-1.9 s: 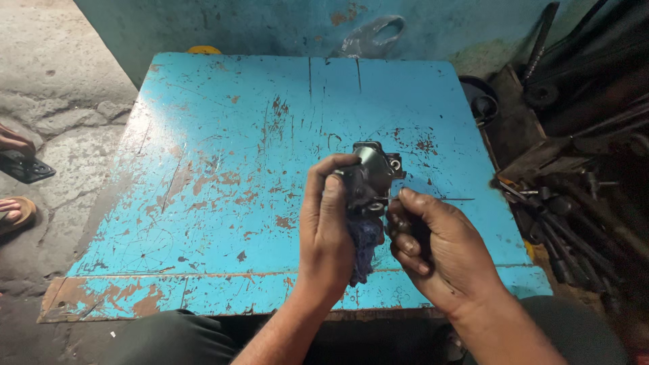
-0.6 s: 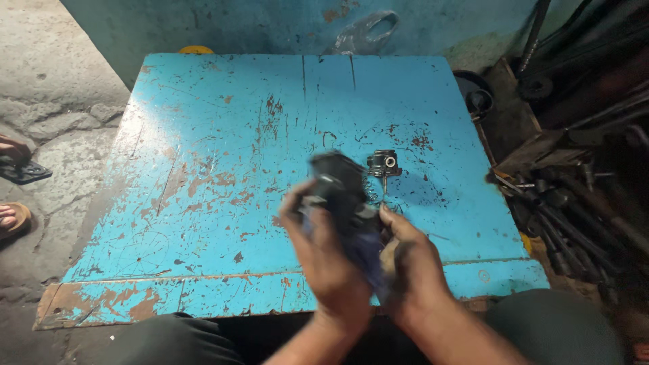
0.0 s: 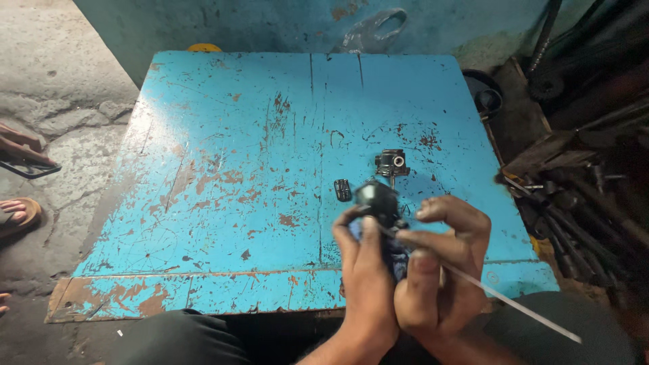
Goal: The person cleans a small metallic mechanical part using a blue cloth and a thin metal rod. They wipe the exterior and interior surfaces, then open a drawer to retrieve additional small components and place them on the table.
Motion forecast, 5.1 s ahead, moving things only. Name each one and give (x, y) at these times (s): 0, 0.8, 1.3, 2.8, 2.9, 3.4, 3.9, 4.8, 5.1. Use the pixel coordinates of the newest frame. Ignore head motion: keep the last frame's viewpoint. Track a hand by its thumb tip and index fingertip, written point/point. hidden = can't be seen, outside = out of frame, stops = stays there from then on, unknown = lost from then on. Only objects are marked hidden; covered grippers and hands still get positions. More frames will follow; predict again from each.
dark metal carburetor cover: (378, 206) (381, 196) (383, 201) (389, 203) (386, 200) (379, 181) (381, 175) (281, 142) (328, 160)
blue cloth: (393, 257) (386, 258) (384, 268) (385, 285) (383, 282) (382, 266) (386, 266) (306, 213) (344, 224)
thin metal rod: (483, 287) (458, 284) (443, 283) (536, 190) (522, 200) (497, 215) (531, 206) (379, 236) (390, 228)
left hand: (367, 227)/(368, 213) (352, 199)/(382, 200) (357, 208)/(378, 202) (347, 189)/(401, 198) (342, 189)/(390, 190) (343, 185)/(366, 166) (371, 194)/(352, 152) (246, 154)/(285, 141) (297, 167)/(344, 159)
right hand: (424, 252)/(408, 230) (529, 150)/(516, 161) (393, 257)/(389, 232) (459, 195)/(455, 195) (442, 204)/(443, 197) (418, 205)/(423, 199) (454, 189)/(438, 182) (430, 289)/(403, 295) (425, 283)/(399, 283)

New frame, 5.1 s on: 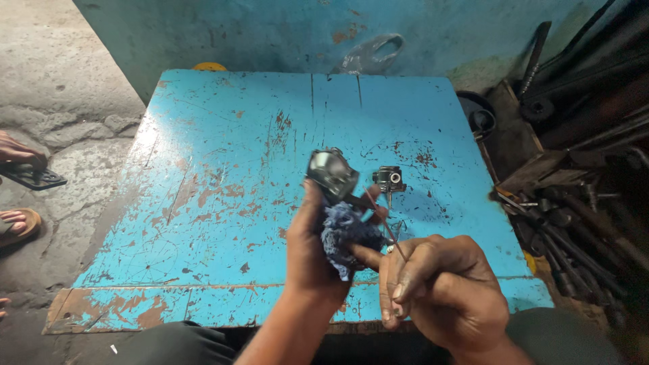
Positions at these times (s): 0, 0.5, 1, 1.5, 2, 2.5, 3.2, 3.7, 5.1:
dark metal carburetor cover: (333, 175) (346, 179) (366, 182) (372, 190) (373, 192) (387, 201) (393, 205) (394, 205) (425, 229)
blue cloth: (348, 237) (353, 237) (348, 235) (349, 241) (354, 245) (366, 250) (371, 254) (373, 253) (390, 283)
thin metal rod: (393, 241) (340, 279) (500, 178) (484, 231) (461, 245) (492, 209) (500, 210) (503, 209) (501, 181)
left hand: (304, 181)/(348, 175) (330, 186)/(342, 172) (349, 193)/(352, 160) (340, 191)/(360, 164) (348, 195)/(359, 168) (364, 202)/(373, 177) (375, 209)/(378, 181) (378, 210)/(380, 182) (389, 221)/(420, 196)
right hand: (427, 295)/(402, 294) (396, 326)/(365, 324) (468, 258)/(478, 168) (495, 222)/(464, 200) (423, 228)/(421, 217) (427, 206)/(430, 202) (432, 204)/(435, 203) (437, 201)/(438, 197) (478, 180)/(468, 172)

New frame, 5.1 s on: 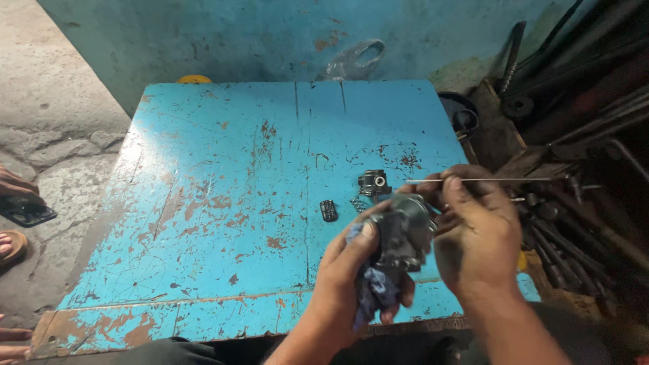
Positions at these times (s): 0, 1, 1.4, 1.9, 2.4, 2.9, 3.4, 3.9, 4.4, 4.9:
dark metal carburetor cover: (406, 231) (417, 276) (425, 277) (420, 275) (410, 286) (410, 278) (416, 279) (415, 273) (411, 267) (417, 265)
blue cloth: (373, 286) (324, 224) (387, 248) (396, 259) (381, 275) (375, 262) (359, 255) (389, 281) (396, 277) (385, 278)
thin metal rod: (477, 180) (467, 184) (462, 182) (452, 185) (435, 194) (436, 187) (440, 188) (448, 190) (461, 199) (478, 196)
left hand: (369, 225)/(401, 199) (298, 185)/(319, 178) (399, 270)/(388, 207) (406, 276)/(396, 233) (387, 278)/(378, 273) (378, 235)/(377, 248) (376, 245)/(369, 237) (408, 280)/(389, 253) (407, 274)/(393, 257) (373, 249)/(372, 243)
right hand: (455, 180)/(446, 173) (432, 194)/(429, 193) (425, 196)/(419, 193) (421, 195)/(416, 194) (404, 205)/(399, 209) (404, 198)/(398, 197) (416, 198)/(408, 200) (417, 200)/(413, 199) (420, 195)/(421, 199) (434, 189)/(435, 191)

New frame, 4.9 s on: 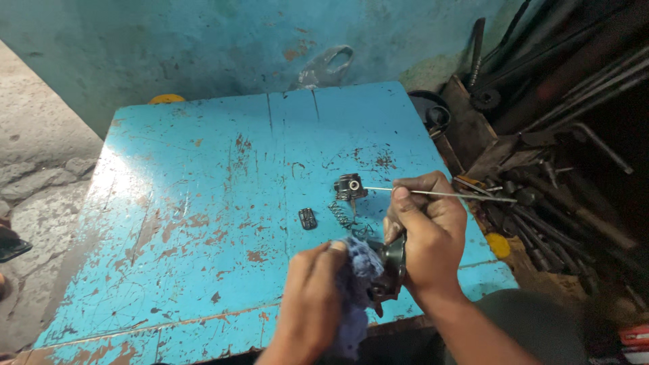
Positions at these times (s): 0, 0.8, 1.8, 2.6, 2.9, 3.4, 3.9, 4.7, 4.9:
dark metal carburetor cover: (387, 268) (381, 271) (410, 282) (389, 278) (388, 283) (387, 274) (382, 283) (381, 279) (384, 278)
blue cloth: (357, 284) (354, 278) (316, 275) (373, 286) (372, 288) (363, 276) (377, 286) (345, 280) (343, 272)
thin metal rod: (438, 194) (432, 202) (409, 186) (415, 189) (394, 192) (379, 191) (374, 195) (383, 194) (387, 191)
left hand: (343, 256)/(343, 250) (384, 297)/(355, 249) (339, 284)/(324, 279) (379, 294)/(344, 277) (383, 297)/(365, 270) (366, 273)/(353, 278) (379, 295)/(357, 279) (350, 284)/(342, 244) (363, 283)/(359, 262)
right hand: (397, 191)/(398, 192) (389, 199)/(390, 202) (385, 195)/(381, 198) (378, 199)/(380, 205) (363, 204)/(364, 210) (358, 202)/(358, 204) (349, 209)/(351, 212) (361, 202)/(360, 203) (367, 197)/(367, 200)

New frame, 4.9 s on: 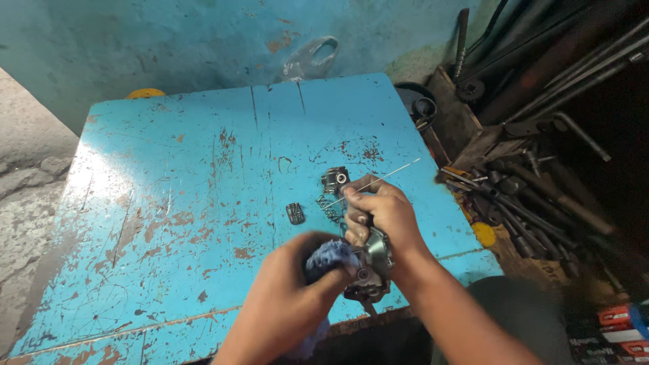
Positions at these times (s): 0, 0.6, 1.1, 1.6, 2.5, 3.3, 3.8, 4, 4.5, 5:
dark metal carburetor cover: (369, 270) (384, 250) (380, 251) (386, 255) (389, 256) (374, 249) (361, 255) (365, 252) (365, 250) (389, 260)
blue cloth: (328, 266) (341, 264) (345, 269) (347, 274) (320, 262) (348, 270) (349, 284) (352, 281) (345, 266) (341, 277)
thin metal rod: (371, 184) (399, 174) (396, 179) (416, 174) (424, 169) (433, 175) (414, 186) (421, 182) (422, 183) (413, 171)
left hand: (348, 275)/(344, 254) (383, 286)/(361, 256) (379, 289)/(353, 245) (380, 296)/(364, 253) (338, 257)/(323, 236) (368, 256)/(364, 240) (340, 258)/(348, 240) (359, 264)/(356, 241) (360, 265)/(352, 229) (352, 272)/(364, 246)
right hand: (351, 190)/(351, 193) (381, 171)/(377, 174) (377, 176)/(374, 179) (386, 173)/(382, 176) (397, 167)/(394, 169) (398, 171)/(398, 170) (381, 182)/(381, 182) (387, 176)/(387, 177) (388, 177)/(388, 177) (386, 172)/(381, 174)

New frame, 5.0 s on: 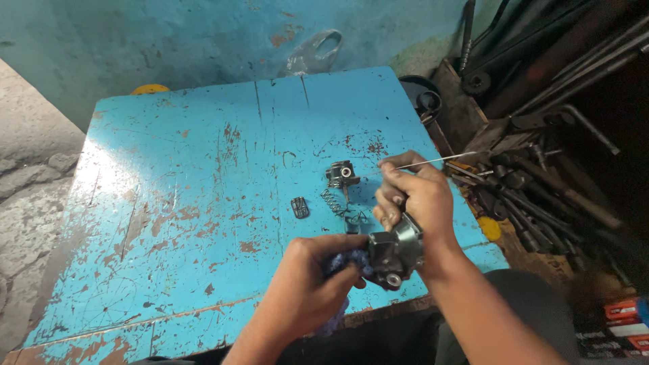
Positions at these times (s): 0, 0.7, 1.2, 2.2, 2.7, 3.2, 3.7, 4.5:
dark metal carburetor cover: (393, 253) (382, 250) (383, 251) (376, 238) (265, 173) (303, 197) (312, 214) (337, 223)
blue cloth: (345, 271) (352, 264) (336, 270) (323, 257) (232, 219) (266, 231) (255, 256) (283, 263)
thin metal rod: (417, 164) (415, 165) (419, 163) (433, 145) hidden hidden hidden hidden
left hand: (356, 266)/(368, 239) (373, 268)/(352, 249) (355, 267)/(363, 235) (369, 274)/(352, 232) (276, 208)/(226, 181) (305, 229)/(262, 177) (321, 275)/(288, 186) (349, 291)/(310, 194)
right hand: (389, 165)/(385, 167) (382, 164)/(379, 167) (389, 163)/(386, 166) (406, 147)/(391, 155) (326, 270)/(341, 249) (330, 230)/(330, 159) (325, 250)/(329, 193) (335, 235)/(349, 192)

